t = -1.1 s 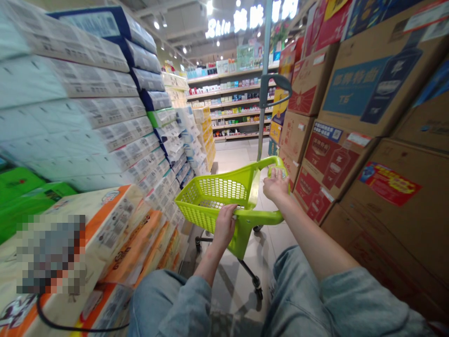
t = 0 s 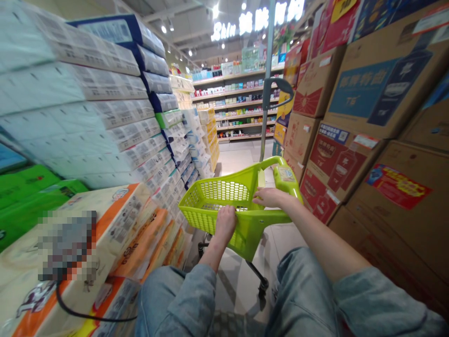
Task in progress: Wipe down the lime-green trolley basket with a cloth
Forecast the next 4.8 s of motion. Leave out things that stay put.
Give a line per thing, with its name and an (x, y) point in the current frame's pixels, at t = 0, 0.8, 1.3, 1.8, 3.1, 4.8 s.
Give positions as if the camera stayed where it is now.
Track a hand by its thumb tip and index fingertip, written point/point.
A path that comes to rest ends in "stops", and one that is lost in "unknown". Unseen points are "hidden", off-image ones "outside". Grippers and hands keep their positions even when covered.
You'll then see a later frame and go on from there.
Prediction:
small beige cloth: hidden hidden (222, 214) (231, 216) hidden (213, 223)
left hand: (233, 213)/(235, 212) (228, 217)/(231, 210) (219, 219)/(224, 211) (228, 221)/(233, 213) (212, 220)/(215, 215) (210, 223)/(212, 219)

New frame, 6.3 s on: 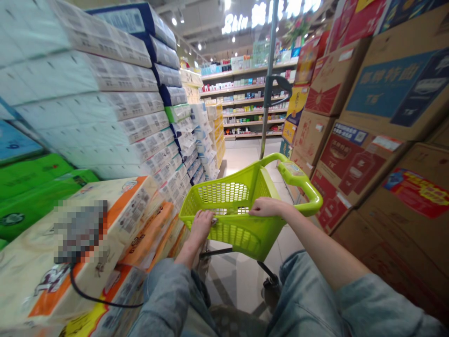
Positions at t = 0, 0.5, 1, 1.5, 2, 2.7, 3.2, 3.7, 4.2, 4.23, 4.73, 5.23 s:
small beige cloth: (213, 220) (207, 221) (190, 224) (199, 228) (234, 219) (206, 222) (218, 220) (187, 229) (200, 232) (198, 232) (200, 231) (196, 237)
left hand: (213, 219)/(215, 216) (209, 221)/(209, 218) (192, 224)/(193, 220) (200, 227)/(199, 228) (235, 220)/(235, 216) (209, 224)/(207, 220) (217, 221)/(218, 218) (185, 230)/(188, 228) (199, 233)/(202, 227) (197, 234)/(200, 227) (200, 234)/(201, 229) (194, 236)/(196, 233)
right hand: (249, 214)/(258, 219) (249, 219)/(253, 219) (256, 215)/(260, 214) (249, 211)/(254, 213) (249, 212)/(253, 214) (245, 212)/(251, 215) (245, 212)/(249, 214) (246, 213)/(251, 215) (250, 211)/(254, 213) (250, 210)/(255, 213) (227, 212)/(238, 218) (231, 211)/(240, 217)

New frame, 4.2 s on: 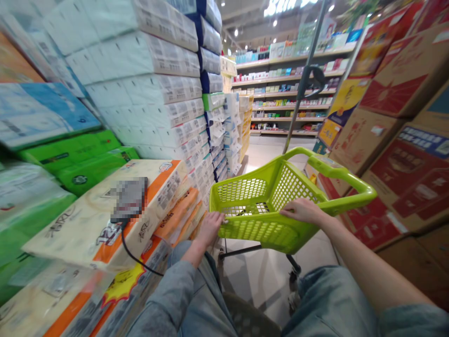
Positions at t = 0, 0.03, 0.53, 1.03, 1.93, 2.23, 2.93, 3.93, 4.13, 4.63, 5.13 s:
small beige cloth: (223, 221) (221, 221) (223, 221) (219, 225) (222, 217) (219, 209) (222, 209) (224, 208) (229, 218) (227, 213) (242, 229)
left hand: (222, 222)/(226, 216) (220, 222)/(224, 217) (223, 223)/(225, 219) (219, 224)/(220, 222) (221, 217)/(221, 220) (219, 211)/(219, 213) (221, 212)/(222, 215) (224, 213)/(223, 209) (229, 223)/(224, 215) (225, 214)/(225, 211) (239, 236)/(244, 226)
right hand: (280, 211)/(283, 214) (280, 211)/(284, 214) (254, 208)/(263, 215) (258, 207)/(266, 215) (251, 210)/(258, 217) (252, 210)/(259, 217) (245, 215)/(252, 222) (253, 216)/(259, 224) (252, 215)/(259, 223) (250, 215)/(256, 222) (256, 213)/(262, 220)

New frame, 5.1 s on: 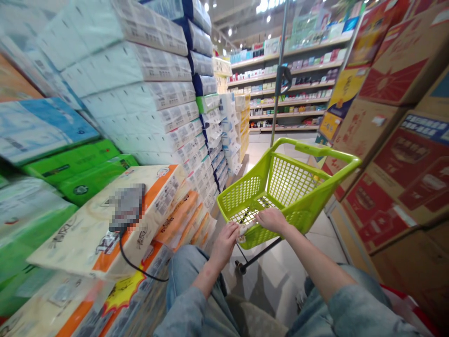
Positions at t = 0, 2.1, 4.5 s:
small beige cloth: (242, 231) hidden (230, 212)
right hand: (256, 214)/(263, 220) (261, 214)/(269, 221) (245, 240)/(253, 239)

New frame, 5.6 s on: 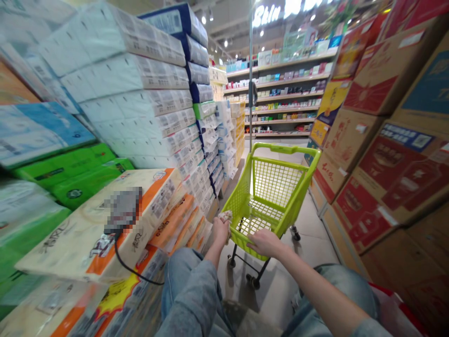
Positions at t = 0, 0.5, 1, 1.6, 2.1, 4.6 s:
lime-green shopping trolley: (264, 200) (260, 201) (259, 203) (259, 202) (257, 202) (255, 203)
small beige cloth: (225, 217) (227, 218) (232, 222) (234, 222) (233, 211) (235, 220)
left hand: (226, 220)/(223, 220) (224, 222)/(222, 219) (230, 227)/(227, 226) (228, 226)/(228, 228) (231, 211)/(229, 214) (240, 227)/(234, 227)
right hand: (249, 244)/(253, 243) (252, 245)/(257, 244) (245, 247)/(251, 246) (250, 248)/(255, 247) (252, 251)/(256, 250) (254, 252)/(263, 250)

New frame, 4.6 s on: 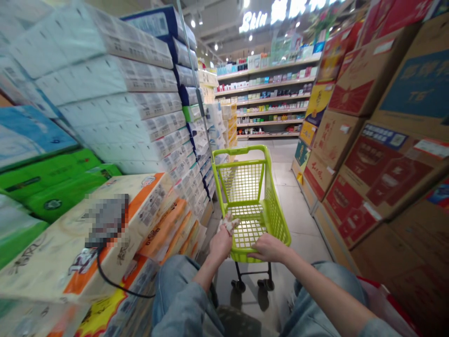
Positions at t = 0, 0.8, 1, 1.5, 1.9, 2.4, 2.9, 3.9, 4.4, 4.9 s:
small beige cloth: (229, 224) (231, 221) (237, 225) (234, 217) (234, 214) (239, 217) (245, 223) (247, 227) (244, 222) hidden
left hand: (234, 230)/(228, 231) (233, 226)/(229, 227) (240, 234)/(235, 234) (238, 222)/(234, 224) (238, 216)/(234, 216) (233, 223)/(239, 213) (234, 224)/(241, 215) (241, 223)/(243, 219) (243, 225)/(241, 224) unknown
right hand: (249, 256)/(258, 253) (251, 248)/(264, 250) (251, 248)/(261, 248) (242, 253)/(253, 252) (246, 250)/(258, 254) (250, 249)/(261, 255) (254, 249)/(265, 255) (255, 243)/(266, 252) stops

